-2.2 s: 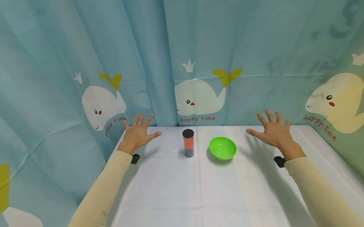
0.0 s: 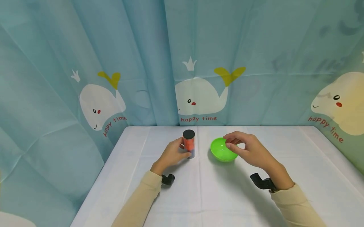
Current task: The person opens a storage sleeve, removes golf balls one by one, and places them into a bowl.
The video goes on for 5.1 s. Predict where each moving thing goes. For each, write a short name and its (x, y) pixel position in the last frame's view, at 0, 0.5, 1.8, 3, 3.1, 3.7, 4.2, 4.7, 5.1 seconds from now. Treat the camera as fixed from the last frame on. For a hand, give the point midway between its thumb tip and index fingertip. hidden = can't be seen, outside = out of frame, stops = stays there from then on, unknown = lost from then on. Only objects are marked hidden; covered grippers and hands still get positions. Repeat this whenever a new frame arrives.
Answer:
clear plastic storage sleeve: (189, 145) (189, 145) (200, 148) stops
black round sleeve cap: (189, 134) (189, 134) (212, 142) (216, 146) stops
orange golf ball: (189, 141) (189, 141) (205, 146) (210, 148) stops
orange golf ball: (189, 147) (189, 147) (198, 149) stops
left hand: (190, 149) (192, 149) (200, 153) stops
right hand: (226, 143) (218, 150) (214, 145) (214, 147) (214, 146) (215, 147) (215, 148) stops

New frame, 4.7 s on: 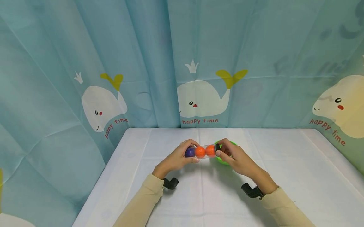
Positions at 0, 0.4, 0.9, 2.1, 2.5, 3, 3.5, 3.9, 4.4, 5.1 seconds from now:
clear plastic storage sleeve: (201, 151) (201, 152) (200, 152) (197, 152) (196, 153) (194, 153) (190, 145) (189, 143) stops
black round sleeve cap: (217, 149) (217, 149) (217, 150) (214, 150) (213, 151) (213, 151) (212, 153) (206, 164) (204, 172) (204, 172)
orange golf ball: (210, 151) (211, 151) (210, 151) (207, 151) (205, 153) (204, 152) (199, 143) (198, 141) stops
orange golf ball: (200, 152) (200, 152) (199, 152) (196, 153) (195, 154) (193, 153) (188, 145) (187, 144) stops
blue golf ball: (190, 152) (190, 152) (189, 153) (186, 153) (184, 154) (183, 153) (178, 147) (177, 145) stops
left hand: (199, 154) (199, 154) (198, 154) (195, 154) (194, 156) (192, 155) (187, 148) (186, 145) stops
right hand: (216, 151) (215, 151) (215, 152) (213, 152) (211, 154) (213, 153) (213, 156) (206, 167) (205, 174) (205, 173)

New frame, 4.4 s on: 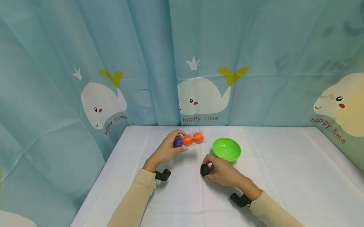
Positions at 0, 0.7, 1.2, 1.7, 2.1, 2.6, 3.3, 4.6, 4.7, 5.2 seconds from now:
clear plastic storage sleeve: (189, 140) (189, 140) (190, 140) (192, 141) (195, 144) stops
orange golf ball: (198, 138) (199, 138) (199, 138) (202, 140) (205, 144) (207, 145) (209, 146) (217, 147) (217, 147) (220, 144)
orange golf ball: (188, 141) (188, 140) (188, 141) (190, 141) (193, 143) (195, 145) (197, 145) (203, 144) (203, 144) (199, 144)
blue golf ball: (178, 143) (178, 142) (179, 142) (181, 143) (183, 144) (184, 144) (186, 144) (190, 143) (190, 143) (186, 143)
left hand: (186, 142) (187, 142) (188, 143) (190, 143) stops
right hand: (205, 172) (205, 171) (205, 171) (212, 154) (215, 148) (213, 148) (213, 148) (215, 149) (215, 149) (219, 146)

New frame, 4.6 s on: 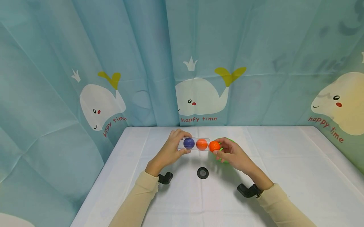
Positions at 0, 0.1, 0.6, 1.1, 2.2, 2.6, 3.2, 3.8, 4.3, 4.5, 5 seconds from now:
orange golf ball: (214, 147) (214, 147) (218, 144) (229, 138) (230, 145) (228, 148) (222, 154) stops
orange golf ball: (202, 144) (201, 144) (197, 144) (191, 143) (192, 144) (192, 144) (192, 144) (193, 144) (206, 145) (212, 146) (215, 147)
blue golf ball: (189, 143) (189, 143) (184, 143) (182, 144) (182, 144) (182, 144) (182, 145) (183, 144) (193, 144) (198, 145) (203, 145)
right hand: (213, 149) (213, 149) (217, 146) (228, 140) (230, 146) (228, 149) (230, 146) (225, 143) (213, 149) stops

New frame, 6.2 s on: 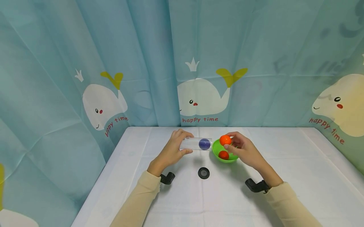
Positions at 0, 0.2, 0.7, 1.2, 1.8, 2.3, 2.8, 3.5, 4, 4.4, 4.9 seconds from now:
orange golf ball: (225, 141) (229, 139) (233, 139) (233, 142) (231, 146) (231, 147) (228, 150) stops
blue golf ball: (205, 144) (204, 144) (198, 144) (190, 143) (184, 143) (184, 143) (184, 144) (185, 144) (191, 144) (201, 145) (213, 146)
right hand: (224, 143) (228, 140) (233, 140) (233, 142) (231, 146) (231, 147) (233, 144) (224, 145) (216, 151) stops

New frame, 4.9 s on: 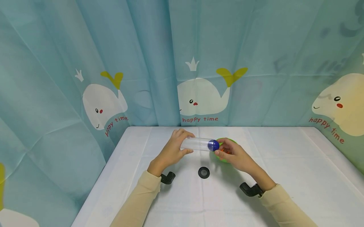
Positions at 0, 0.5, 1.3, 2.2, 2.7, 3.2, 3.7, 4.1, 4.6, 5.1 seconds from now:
clear plastic storage sleeve: (197, 144) (195, 141) (194, 140) (195, 139) (195, 138) (194, 136) (191, 134) (188, 130) (184, 134) (183, 145)
blue golf ball: (213, 146) (219, 144) (229, 139) (237, 140) (237, 145) (235, 150) (229, 155) stops
left hand: (193, 145) (191, 142) (191, 142) (191, 141) (191, 140) (190, 139) (188, 136) (185, 133) (186, 139) (186, 147)
right hand: (215, 149) (218, 146) (227, 140) (236, 142) (236, 148) (235, 152) (235, 153) (237, 149) (240, 147) (241, 146)

